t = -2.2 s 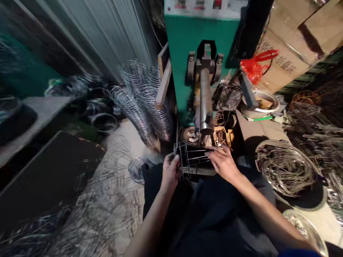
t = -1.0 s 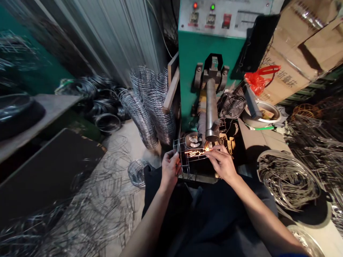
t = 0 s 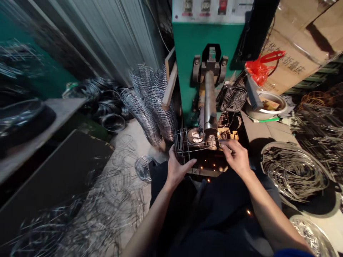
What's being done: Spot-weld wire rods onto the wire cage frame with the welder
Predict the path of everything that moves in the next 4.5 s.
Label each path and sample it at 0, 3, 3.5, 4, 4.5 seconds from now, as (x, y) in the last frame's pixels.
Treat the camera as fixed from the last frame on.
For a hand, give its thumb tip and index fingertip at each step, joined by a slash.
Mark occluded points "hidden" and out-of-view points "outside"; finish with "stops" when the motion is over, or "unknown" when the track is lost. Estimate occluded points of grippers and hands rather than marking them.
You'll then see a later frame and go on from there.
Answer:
wire cage frame: hidden (195, 170) (196, 162) (196, 161) (196, 156)
U-shaped wire rod: hidden (315, 171) (236, 159) (221, 162) (215, 156)
left hand: (192, 157)/(178, 144) (192, 179)/(189, 176) (198, 180)/(188, 173) (202, 177)/(191, 172) (203, 166)/(193, 163)
right hand: (224, 146)/(220, 145) (326, 164)/(317, 164) (258, 156)/(264, 169) (238, 160)/(248, 169) (227, 153)/(239, 159)

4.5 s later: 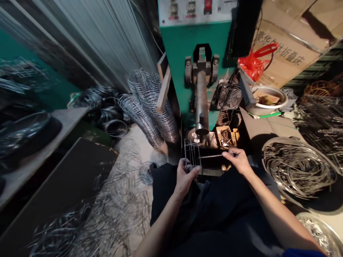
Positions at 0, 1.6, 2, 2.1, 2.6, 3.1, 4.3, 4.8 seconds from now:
wire cage frame: (192, 157) (194, 146) (195, 144) (192, 144) (199, 150) (195, 154) (193, 157) (194, 153)
U-shaped wire rod: (211, 156) (211, 143) (214, 143) (211, 142) (215, 149) (219, 157) (215, 157) (215, 152)
U-shaped wire rod: hidden hidden hidden hidden hidden (299, 163) hidden (215, 145)
left hand: (199, 167)/(189, 165) (200, 150)/(191, 149) (199, 150)/(191, 148) (200, 152)/(192, 146) (200, 150)/(195, 149) (195, 164)/(191, 162) (193, 164)/(190, 166) (194, 161)/(191, 162)
right hand: (223, 152)/(236, 158) (222, 139)/(233, 145) (228, 138)/(233, 142) (245, 143)/(249, 142) (271, 171)/(272, 170) (304, 157)/(301, 166) unknown

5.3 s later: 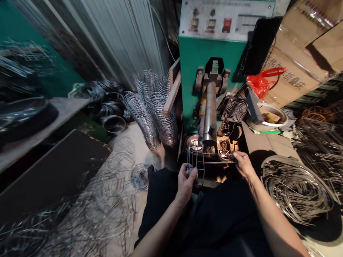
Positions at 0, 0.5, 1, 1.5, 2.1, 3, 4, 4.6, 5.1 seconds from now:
wire cage frame: (196, 163) (197, 163) (187, 200) (194, 185) (193, 169) (195, 165) (197, 159) stops
left hand: (197, 169)/(192, 170) (198, 168)/(193, 168) (173, 201)/(171, 169) (183, 192)/(185, 195) (195, 182)/(186, 165) (200, 179)/(187, 163) (203, 171)/(191, 158) stops
right hand: (232, 152)/(233, 158) (233, 153)/(235, 159) (227, 193)/(222, 182) (233, 181)/(228, 180) (228, 170)/(231, 170) (225, 158)/(235, 165) (224, 150)/(234, 158) (228, 159)/(228, 159) (222, 156)/(227, 162)

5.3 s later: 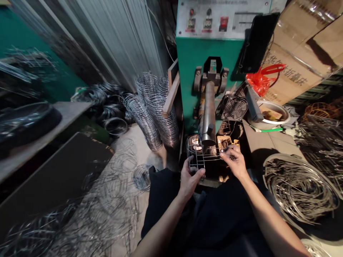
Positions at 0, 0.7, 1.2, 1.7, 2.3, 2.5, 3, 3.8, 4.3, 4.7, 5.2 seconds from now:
wire cage frame: (198, 156) (198, 154) (204, 176) (210, 227) (211, 223) (212, 221) (213, 215) (213, 214) (214, 214) (214, 213) (205, 189)
left hand: (204, 168)/(194, 157) (205, 162)/(195, 152) (206, 188)/(203, 180) (196, 182)/(199, 177) (198, 172)/(201, 174) (197, 166)/(199, 169) (194, 159)/(195, 164) (193, 157)/(194, 162) (193, 157)/(192, 163) (191, 171)/(191, 164) (202, 202)/(195, 188)
right hand: (221, 154)/(227, 159) (220, 149)/(226, 154) (241, 164)/(240, 156) (214, 178)/(212, 179) (218, 174)/(214, 171) (218, 168)/(215, 167) (217, 159)/(215, 159) unknown

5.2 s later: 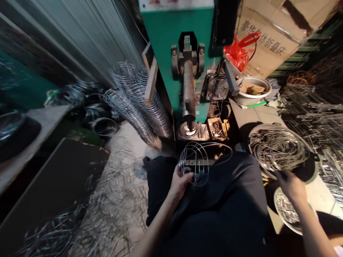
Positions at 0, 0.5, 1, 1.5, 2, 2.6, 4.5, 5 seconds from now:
wire cage frame: (196, 163) (188, 152) (185, 151) (182, 146) (176, 141) (175, 140) (197, 177) (189, 177)
small metal clip: hidden hidden (207, 145) (201, 138) (194, 131) (192, 132) hidden hidden
left hand: (194, 172)/(187, 164) (193, 165)/(180, 158) (189, 164)/(178, 155) (188, 160)/(175, 152) (182, 154)/(170, 149) (182, 152)/(169, 147) (196, 200)/(198, 198) (187, 176)/(183, 169)
right hand: (272, 174)/(273, 176) (283, 197)/(290, 203) (210, 146)/(206, 146) (202, 146)/(196, 144) (195, 139)/(190, 139) (194, 137)/(190, 137) (277, 201)/(282, 206) (264, 163)/(264, 162)

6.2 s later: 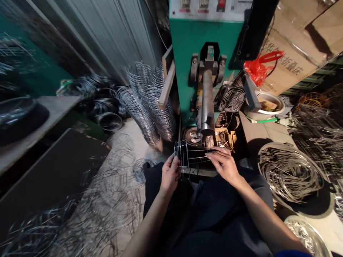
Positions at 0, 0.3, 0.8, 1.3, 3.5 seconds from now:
wire cage frame: (188, 156) (185, 150) (184, 149) (186, 147) hidden
small metal clip: (208, 151) (206, 145) (204, 144) (207, 142) hidden
left hand: (179, 157)/(179, 155) (175, 152)/(176, 149) (174, 148)/(175, 147) (176, 142)/(175, 143) unknown
right hand: (210, 158)/(206, 155) (207, 153)/(203, 151) (206, 149)/(201, 148) (210, 145)/(208, 145) (267, 179)/(269, 178)

